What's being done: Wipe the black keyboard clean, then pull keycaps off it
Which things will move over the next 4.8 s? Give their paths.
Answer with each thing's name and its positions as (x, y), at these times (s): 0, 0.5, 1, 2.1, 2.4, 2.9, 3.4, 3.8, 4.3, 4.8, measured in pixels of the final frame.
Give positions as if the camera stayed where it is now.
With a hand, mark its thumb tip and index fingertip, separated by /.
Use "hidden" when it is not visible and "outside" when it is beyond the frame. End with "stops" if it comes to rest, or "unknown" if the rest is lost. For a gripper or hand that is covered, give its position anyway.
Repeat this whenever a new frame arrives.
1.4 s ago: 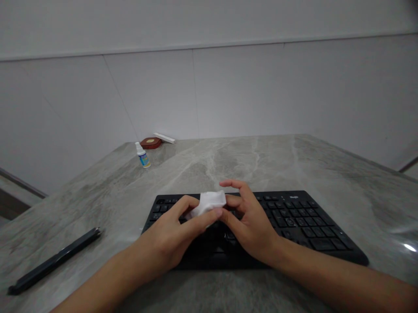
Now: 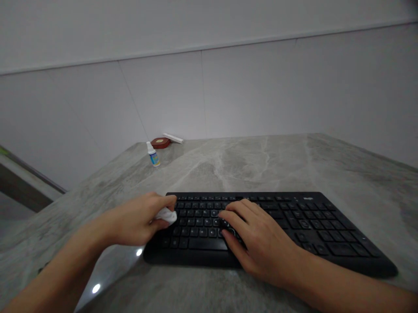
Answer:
white cleaning wipe: (166, 216) (156, 215) (164, 216) (173, 215) (174, 218) (179, 218) (178, 215) (178, 214) (182, 218) (180, 213)
left hand: (162, 221)/(172, 216) (157, 220)/(165, 219) (160, 220)/(166, 219) (175, 219)/(176, 219) (175, 220)/(177, 220) (183, 221)/(184, 221) (182, 219)/(180, 222) (186, 219)/(180, 221) stops

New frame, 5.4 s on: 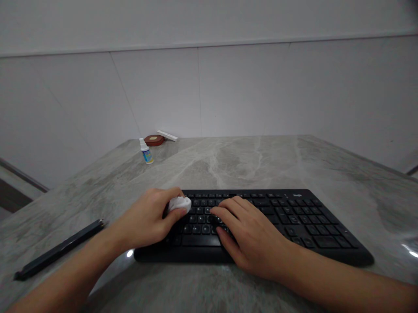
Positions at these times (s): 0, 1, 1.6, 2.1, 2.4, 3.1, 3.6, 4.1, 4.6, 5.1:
white cleaning wipe: (180, 204) (180, 215) (186, 217) (191, 216) (189, 219) (192, 216) (205, 212) (199, 206) (199, 219) (199, 211)
left hand: (188, 209)/(184, 212) (182, 220)/(186, 219) (183, 221)/(188, 220) (187, 221)/(192, 220) (188, 223)/(192, 223) (192, 220)/(194, 221) (193, 212)/(205, 208) (172, 190)/(178, 190) stops
right hand: (221, 227)/(210, 216) (221, 227)/(210, 216) (221, 228)/(211, 217) (222, 228)/(211, 217) (221, 228)/(210, 217) (222, 228)/(211, 217) (211, 218)/(204, 209) (206, 213)/(204, 208) (208, 224)/(203, 218) (204, 218)/(201, 214)

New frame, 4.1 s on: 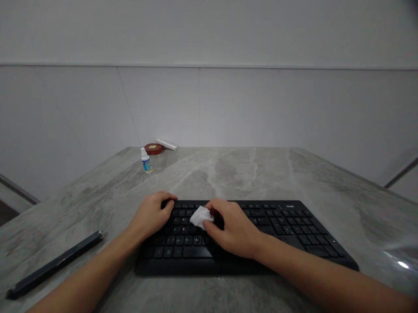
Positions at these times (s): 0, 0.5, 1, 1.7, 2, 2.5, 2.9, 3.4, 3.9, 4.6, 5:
white cleaning wipe: (201, 217) (201, 230) (201, 222) (202, 223) (202, 224) (212, 213) (210, 219) (208, 225) (215, 225) (226, 216) (227, 217)
left hand: (173, 201)/(179, 201) (176, 202)/(181, 202) (176, 202)/(181, 202) (177, 201)/(181, 202) (177, 202)/(181, 202) (177, 202)/(181, 203) (177, 201)/(182, 202) (177, 201)/(182, 201) (193, 239)/(208, 218) (194, 247)/(211, 222) (195, 246)/(211, 222)
right hand: (208, 224)/(206, 220) (209, 235)/(205, 229) (206, 229)/(203, 225) (208, 227)/(209, 231) (210, 226)/(209, 232) (216, 223)/(214, 223) (215, 231)/(218, 230) (215, 231)/(218, 228) (223, 230)/(222, 227) (229, 227)/(221, 218) (230, 225)/(226, 225)

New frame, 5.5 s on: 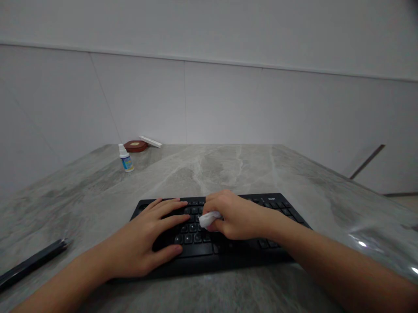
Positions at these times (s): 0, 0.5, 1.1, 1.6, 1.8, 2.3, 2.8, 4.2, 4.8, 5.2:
white cleaning wipe: (209, 220) (209, 220) (229, 212) (222, 223) (226, 222) (224, 223) (230, 220) (231, 219) (236, 222) (241, 214)
left hand: (176, 244)/(193, 218) (175, 245)/(193, 218) (177, 244)/(193, 218) (176, 245)/(193, 218) (176, 245)/(193, 218) (176, 243)/(194, 217) (177, 244)/(194, 218) (178, 251)/(198, 225) stops
right hand: (212, 226)/(211, 228) (212, 228)/(213, 228) (227, 217)/(229, 214) (219, 224)/(214, 222) (220, 224)/(217, 224) (222, 221)/(219, 221) (226, 220)/(224, 220) (225, 219)/(224, 219) (233, 220)/(230, 221) (236, 217)/(234, 217)

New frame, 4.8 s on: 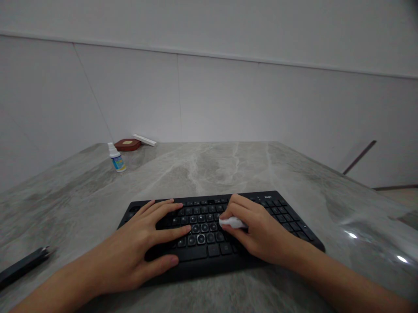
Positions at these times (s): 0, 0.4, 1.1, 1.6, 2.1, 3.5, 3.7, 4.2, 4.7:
white cleaning wipe: (232, 223) (237, 214) (240, 220) (251, 209) (242, 219) (257, 219) (248, 222) (255, 214) (263, 214)
right hand: (229, 221)/(226, 222) (232, 217)/(230, 217) (235, 226)/(231, 223) (245, 213)/(245, 212) (243, 221)/(240, 220) (256, 222)/(257, 222) (252, 222)/(251, 223) (254, 216)/(254, 218) (262, 214)/(264, 215)

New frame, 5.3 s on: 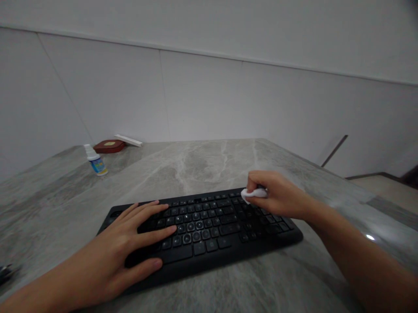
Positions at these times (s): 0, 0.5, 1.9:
white cleaning wipe: (253, 194) (253, 208) (260, 205)
right hand: (248, 198)/(252, 198) (256, 210)/(256, 209) (261, 210)/(257, 209)

